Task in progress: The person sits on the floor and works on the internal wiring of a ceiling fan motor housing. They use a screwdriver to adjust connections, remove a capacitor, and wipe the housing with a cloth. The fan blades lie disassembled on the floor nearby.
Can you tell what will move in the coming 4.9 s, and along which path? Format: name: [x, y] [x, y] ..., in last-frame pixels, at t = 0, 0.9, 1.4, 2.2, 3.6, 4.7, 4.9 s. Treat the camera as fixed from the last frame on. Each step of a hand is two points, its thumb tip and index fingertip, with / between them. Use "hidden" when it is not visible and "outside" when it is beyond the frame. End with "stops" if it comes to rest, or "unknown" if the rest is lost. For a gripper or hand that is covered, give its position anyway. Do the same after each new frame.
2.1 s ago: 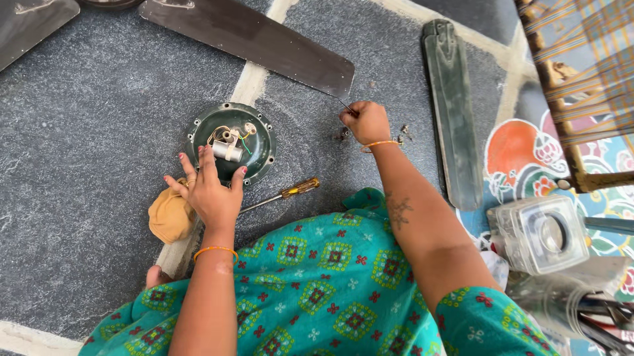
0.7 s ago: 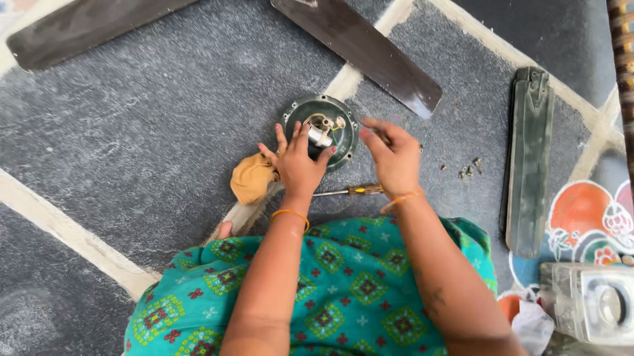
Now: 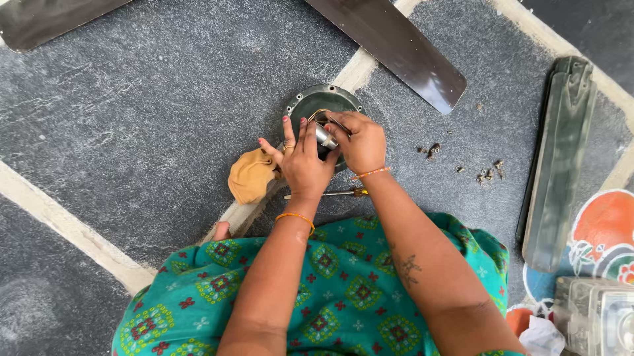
silver cylindrical capacitor: [325, 137] [330, 139] [329, 129] [305, 116] [300, 135] [301, 114] [300, 113]
small brown-handled screwdriver: [342, 128] [379, 107] [399, 96] hidden hidden hidden hidden
left hand: [337, 148]/[314, 124] [340, 150]/[322, 126] [347, 141]/[320, 113] [312, 118]/[304, 108] [287, 140]/[307, 124] [287, 114]/[308, 103] [287, 114]/[306, 102]
right hand: [328, 127]/[329, 115] [333, 121]/[338, 104] [377, 87]/[377, 82] [326, 136]/[326, 105] [343, 123]/[340, 112] [351, 113]/[351, 104] [350, 115]/[350, 104]

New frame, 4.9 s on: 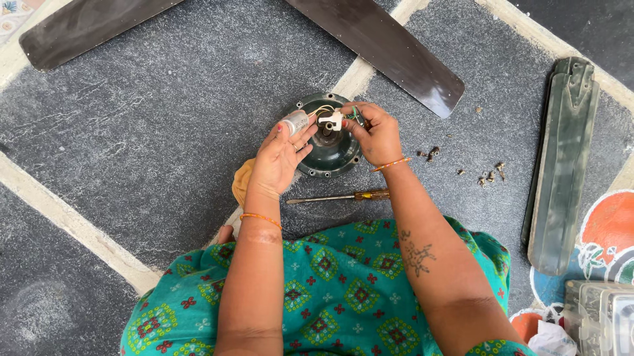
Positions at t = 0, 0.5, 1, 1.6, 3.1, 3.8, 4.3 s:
silver cylindrical capacitor: [294, 123] [294, 121] [294, 122] [294, 121] [294, 121] [293, 121] [278, 117]
left hand: [280, 124]/[301, 112] [282, 121]/[300, 111] [283, 123]/[299, 113] [281, 122]/[296, 110] [282, 122]/[297, 108] [281, 123]/[297, 109] [257, 120]/[290, 108]

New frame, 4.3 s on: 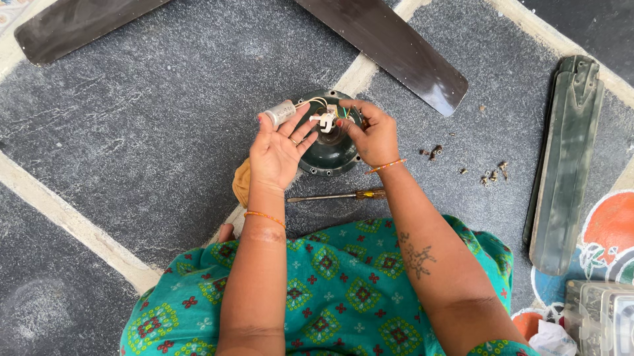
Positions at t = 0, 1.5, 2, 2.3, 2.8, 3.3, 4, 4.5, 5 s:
silver cylindrical capacitor: [278, 113] [271, 112] [271, 112] [269, 113] [254, 127] [258, 130] [272, 124] stops
white plastic wire connector bracket: [325, 121] [320, 114] [320, 115] [319, 114] [284, 117] [287, 117] [300, 107] stops
small brown-handled screwdriver: hidden hidden hidden hidden hidden [386, 113] [379, 157] [374, 149] [374, 149]
tan cloth: [242, 182] [242, 182] [242, 182] [242, 182] [242, 182] [242, 182] [242, 182] [291, 155] [300, 164]
left hand: [258, 115]/[291, 103] [249, 115]/[286, 104] [249, 114]/[287, 104] [245, 116]/[284, 105] [232, 124]/[269, 120] [236, 126]/[272, 130] [286, 144]/[252, 126] [292, 149]/[287, 144] [305, 196]/[289, 158]
right hand: [338, 124]/[343, 105] [341, 120]/[346, 103] [340, 120]/[346, 103] [340, 119]/[346, 102] [345, 115]/[353, 100] [366, 110]/[372, 100] [375, 136]/[389, 112] [292, 199]/[291, 143] [314, 175]/[312, 166]

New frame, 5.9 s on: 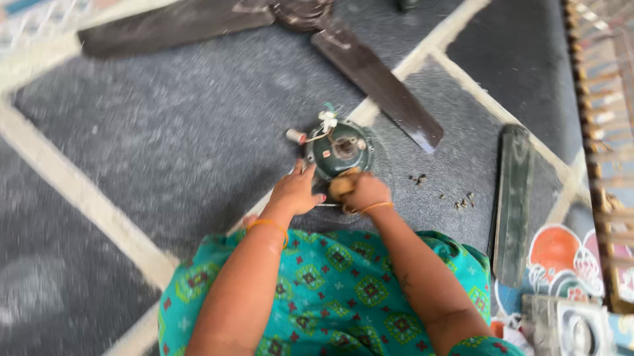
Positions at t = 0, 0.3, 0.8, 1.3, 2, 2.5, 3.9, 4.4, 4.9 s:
white plastic wire connector bracket: [327, 120] [327, 120] [327, 120] [327, 120] [327, 120] [327, 120] [325, 147] stops
tan cloth: [345, 185] [365, 181] [319, 129] [325, 199] [329, 156] [350, 165] [345, 118] [375, 134] [374, 135]
left hand: [324, 199]/[313, 160] [322, 192]/[308, 160] [330, 166]/[314, 138] [320, 154]/[306, 135] [315, 156]/[305, 136] [315, 156]/[308, 141] [335, 185]/[320, 146] [337, 187]/[320, 148] [335, 190]/[320, 151]
right hand: [345, 196]/[349, 179] [368, 177]/[374, 163] [315, 139]/[321, 133] [331, 194]/[328, 188] [334, 165]/[329, 147] [362, 179]/[354, 165] [346, 113]/[348, 110] [371, 127]/[372, 120] [380, 138]/[372, 128]

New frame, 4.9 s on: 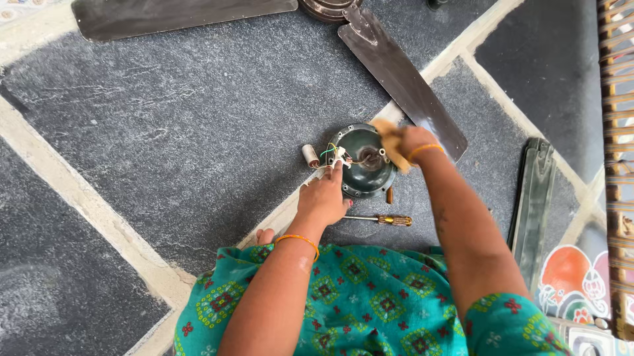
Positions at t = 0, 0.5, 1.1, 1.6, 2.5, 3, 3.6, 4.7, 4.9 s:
round green and white fan motor housing: [362, 160] [362, 160] [362, 160] [362, 160] [350, 155] [301, 145] [280, 132] [275, 133] [274, 136]
white plastic wire connector bracket: [340, 155] [336, 155] [330, 156] [326, 155] hidden hidden hidden hidden hidden
tan cloth: [391, 142] [381, 152] [395, 181] [405, 150] [389, 156] [369, 159] [293, 163] [252, 140] [259, 128]
left hand: [348, 203]/[336, 158] [348, 206]/[336, 161] [343, 189]/[333, 159] [354, 191]/[347, 165] [364, 132]/[335, 139] [291, 99]/[296, 123] [258, 97]/[274, 107] [261, 99]/[273, 103] [264, 103]/[270, 107]
right hand: [398, 146]/[390, 134] [383, 181]/[382, 159] [410, 196]/[413, 186] [444, 160]/[452, 153] [443, 159]/[449, 154] [418, 159]/[425, 153] [352, 179]/[358, 140] [317, 151]/[317, 127] [322, 134]/[323, 110]

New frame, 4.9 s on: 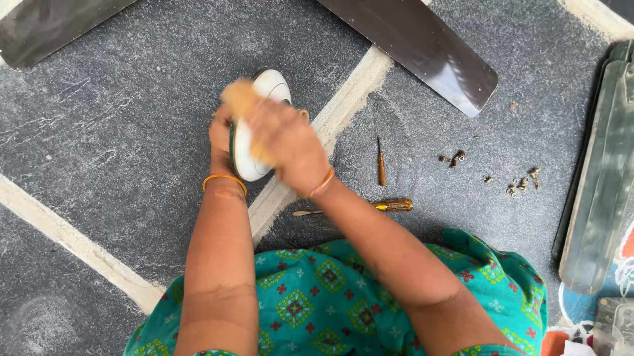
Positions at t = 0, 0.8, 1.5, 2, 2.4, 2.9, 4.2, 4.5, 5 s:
round green and white fan motor housing: [260, 125] [265, 125] [272, 126] [295, 128] [348, 140] [361, 138] stops
tan cloth: [252, 114] [297, 129] [272, 130] [375, 97] [392, 79] stops
dark green fan blade: [602, 170] [602, 170] [602, 170] [602, 170] [602, 170] [602, 170] outside outside outside
left hand: [233, 97]/[245, 96] [253, 110]/[244, 100] [243, 105]/[253, 100] [254, 106]/[268, 106] [335, 110]/[333, 113] [359, 119]/[356, 114] [302, 173]/[260, 142] [306, 171]/[265, 135] [303, 169]/[261, 132]
right hand: [272, 139]/[257, 117] [308, 140]/[302, 102] [287, 170]/[267, 135] [372, 107]/[375, 59] [440, 174]/[452, 144] [441, 152]/[449, 128] [594, 226]/outside [590, 246]/outside outside

